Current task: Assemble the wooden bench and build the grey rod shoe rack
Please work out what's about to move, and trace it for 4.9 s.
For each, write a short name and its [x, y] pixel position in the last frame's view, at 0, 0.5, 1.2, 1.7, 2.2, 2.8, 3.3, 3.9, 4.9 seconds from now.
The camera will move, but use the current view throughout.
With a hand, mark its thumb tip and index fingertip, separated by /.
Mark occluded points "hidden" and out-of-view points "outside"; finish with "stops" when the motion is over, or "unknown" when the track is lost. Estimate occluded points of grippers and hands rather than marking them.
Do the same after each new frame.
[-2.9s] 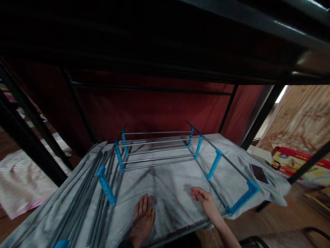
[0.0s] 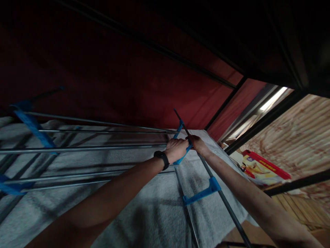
grey rack side frame with blue brackets: [199, 172] [197, 176] [190, 179] [198, 167] [198, 168] [197, 169] [197, 170] [198, 170] [197, 167]
left hand: [188, 146]/[186, 148] [159, 173]/[163, 165] [134, 170]/[144, 165] [136, 170]/[146, 165] [158, 162]/[162, 160] [159, 162]/[163, 161] [159, 162]/[164, 160] [160, 163]/[164, 161] [141, 171]/[151, 163]
right hand: [188, 139]/[184, 139] [188, 142]/[186, 140] [193, 141]/[192, 132] [178, 175]/[179, 168] [178, 173]/[176, 165] [177, 173]/[176, 163] stops

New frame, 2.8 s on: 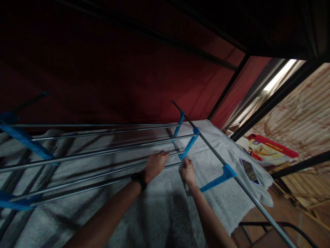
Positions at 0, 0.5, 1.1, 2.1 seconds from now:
left hand: [167, 158]/[170, 157] [167, 159]/[171, 155] [167, 159]/[171, 156] [150, 170]/[159, 160]

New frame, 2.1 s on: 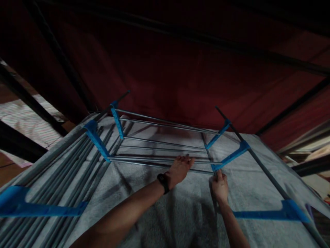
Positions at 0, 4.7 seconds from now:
left hand: [185, 166]/[193, 160] [192, 165]/[197, 163]
right hand: [215, 178]/[216, 169] [217, 169]/[215, 165]

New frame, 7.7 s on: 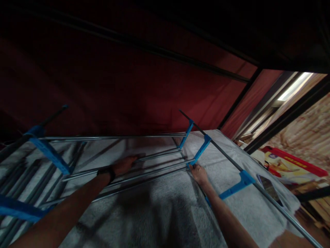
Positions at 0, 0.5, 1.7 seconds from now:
pair of grey metal rods: [126, 163] [122, 157] outside
left hand: [135, 165]/[141, 159] [131, 162]/[139, 157] outside

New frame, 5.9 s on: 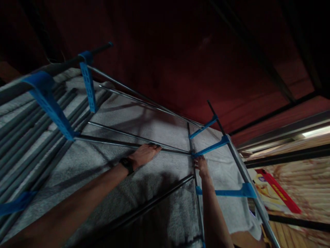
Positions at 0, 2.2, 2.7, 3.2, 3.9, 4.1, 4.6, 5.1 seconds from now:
grey rack side frame with blue brackets: [49, 117] [49, 117] [17, 148] [15, 142] [26, 145] [26, 146] [30, 147] [24, 144]
grey metal rod: [134, 145] [148, 150] [151, 150] stops
grey metal rod: [138, 136] [138, 136] [138, 136] [138, 136] [138, 136] [138, 136] [138, 136] [158, 147]
left hand: [153, 153]/[162, 149] [156, 156]/[162, 152] [61, 158]/[54, 151] [79, 153]/[79, 152] [61, 160]/[64, 153] [63, 161]/[66, 152] [75, 155]/[77, 153] [118, 141]/[118, 136]

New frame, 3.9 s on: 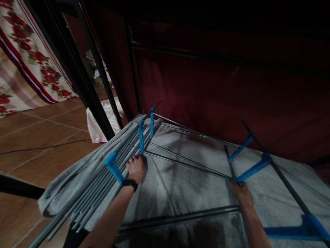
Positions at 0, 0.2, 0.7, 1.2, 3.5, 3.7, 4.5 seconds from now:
grey rack side frame with blue brackets: [268, 193] [267, 191] [270, 195] [263, 186] stops
grey rack side frame with blue brackets: [129, 152] [129, 152] [130, 153] [130, 150] [126, 151] [130, 147] [142, 139]
grey metal rod: [190, 161] [190, 161] [190, 161] [186, 156] [190, 145] [192, 144] [187, 142]
left hand: [139, 162]/[139, 159] [139, 162]/[140, 158] [144, 160]/[144, 160] [165, 154]/[165, 151] [153, 140]/[151, 137] [154, 140]/[151, 137] [159, 140]/[152, 136]
right hand: [234, 181]/[237, 184] [233, 181]/[236, 182] [235, 181]/[239, 185] [215, 167]/[211, 162] [191, 151]/[187, 147] stops

